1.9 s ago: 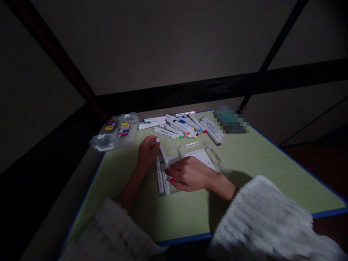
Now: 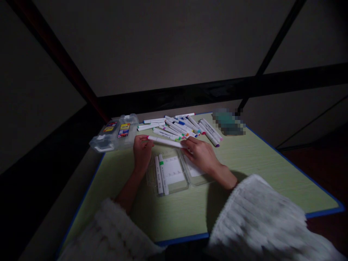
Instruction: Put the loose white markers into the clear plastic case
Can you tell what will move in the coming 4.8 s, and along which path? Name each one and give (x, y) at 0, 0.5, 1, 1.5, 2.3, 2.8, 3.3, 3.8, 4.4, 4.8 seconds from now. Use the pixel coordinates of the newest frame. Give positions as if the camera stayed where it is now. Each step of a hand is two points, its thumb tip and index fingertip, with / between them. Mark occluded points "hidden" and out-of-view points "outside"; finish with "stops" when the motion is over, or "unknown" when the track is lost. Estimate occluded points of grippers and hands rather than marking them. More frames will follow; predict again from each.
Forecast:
white marker with pink cap: (166, 142) (185, 128) (218, 125) (219, 131) (215, 131) (213, 131) (212, 130) (209, 130) stops
left hand: (152, 140)/(147, 138) (153, 142)/(149, 139) (153, 144)/(148, 140) (154, 146)/(149, 141) (155, 146)/(151, 142) (156, 146)/(152, 142) (158, 146)/(155, 144) (159, 147)/(157, 146) stops
right hand: (184, 148)/(183, 147) (199, 139)/(196, 136) (223, 134)/(224, 131) (222, 136)/(224, 136) (222, 137)/(222, 138) (222, 138)/(220, 135) (219, 138)/(218, 136) (217, 138)/(214, 136) stops

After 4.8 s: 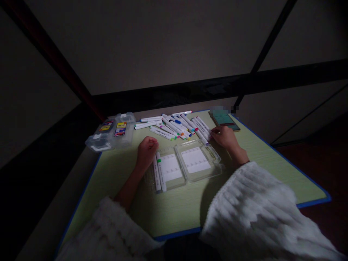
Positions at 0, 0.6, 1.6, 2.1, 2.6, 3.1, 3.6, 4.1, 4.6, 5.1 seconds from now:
white marker with pale yellow cap: (161, 133) (161, 133) (161, 133) (161, 133) (161, 133) (159, 134) (160, 137) (163, 143) (161, 142) (160, 141)
left hand: (158, 143)/(156, 143) (158, 143)/(157, 143) (159, 143)/(158, 143) (160, 143)/(159, 143) (160, 143)/(159, 144) (157, 142)/(157, 143) (158, 143)/(157, 143) (159, 143)/(159, 144) (154, 146)/(154, 141) (150, 141)/(150, 137)
right hand: (213, 133)/(211, 132) (213, 132)/(210, 131) (178, 147)/(177, 139) (170, 155)/(170, 143) (169, 153)/(170, 143) (161, 147)/(164, 145) (164, 146)/(169, 148) (174, 142)/(175, 145) stops

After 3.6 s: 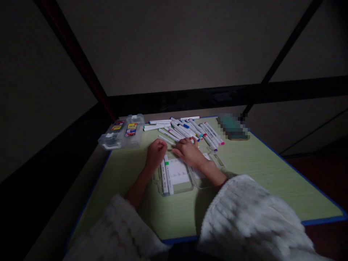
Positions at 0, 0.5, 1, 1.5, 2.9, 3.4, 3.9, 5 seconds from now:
white marker with pale yellow cap: (169, 141) (171, 146) (169, 145) (168, 145) (175, 138) (180, 144) (179, 157) (174, 155)
left hand: (167, 146)/(166, 146) (168, 146)/(168, 147) (162, 149)/(163, 143) (160, 144)/(159, 140) (164, 140)/(162, 140) (180, 150)/(177, 147) (183, 154)/(177, 148) (177, 151)/(171, 135)
right hand: (173, 150)/(176, 152) (182, 146)/(183, 149) (181, 146)/(183, 149) (180, 147)/(182, 150) (189, 133)/(191, 134) (188, 132)/(192, 132) (179, 139)/(180, 139) (175, 148)/(176, 152)

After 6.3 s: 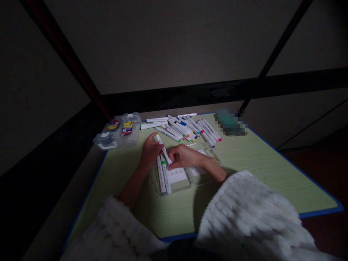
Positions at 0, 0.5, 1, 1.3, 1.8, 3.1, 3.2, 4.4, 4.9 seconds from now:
white marker with pale yellow cap: (164, 150) (165, 150) (165, 154) (165, 154) (166, 157) (168, 160) stops
left hand: (164, 145)/(158, 133) (164, 145)/(159, 134) (161, 144)/(160, 138) (162, 144)/(161, 139) (165, 146)/(163, 141) (166, 148)/(166, 143) stops
right hand: (169, 171)/(175, 163) (172, 168)/(177, 163) (172, 171)/(178, 167) (172, 172)/(178, 166) (171, 174)/(178, 168) (171, 177)/(176, 170) stops

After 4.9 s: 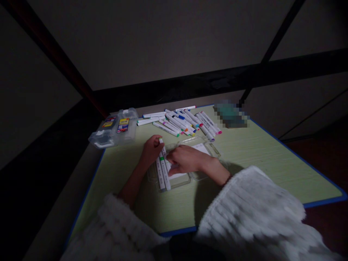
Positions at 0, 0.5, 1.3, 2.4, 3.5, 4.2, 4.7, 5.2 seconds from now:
white marker with pale yellow cap: (165, 157) (165, 156) (166, 157) (165, 156) (163, 162) (164, 165) stops
left hand: (164, 145)/(163, 139) (164, 144)/(163, 139) (164, 144)/(163, 138) (163, 143)/(162, 138) (161, 142)/(162, 143) (162, 146)/(162, 147) stops
right hand: (170, 175)/(175, 166) (169, 175)/(174, 166) (169, 175)/(173, 166) (169, 173)/(175, 167) (165, 181)/(174, 172) (169, 187)/(176, 179) (168, 188)/(175, 178) (170, 183)/(176, 175)

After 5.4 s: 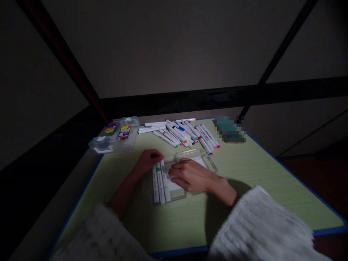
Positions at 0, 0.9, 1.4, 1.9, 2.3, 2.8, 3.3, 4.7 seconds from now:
left hand: (163, 158)/(163, 159) (163, 158)/(163, 159) (162, 156)/(162, 159) (162, 156)/(161, 160) (162, 156)/(161, 160) (160, 154)/(158, 162) stops
right hand: (172, 181)/(172, 180) (176, 179)/(164, 178) (175, 178)/(165, 178) (174, 178)/(165, 179) (175, 178)/(166, 178) (174, 178)/(174, 180) (175, 177)/(175, 181) (176, 177)/(177, 178)

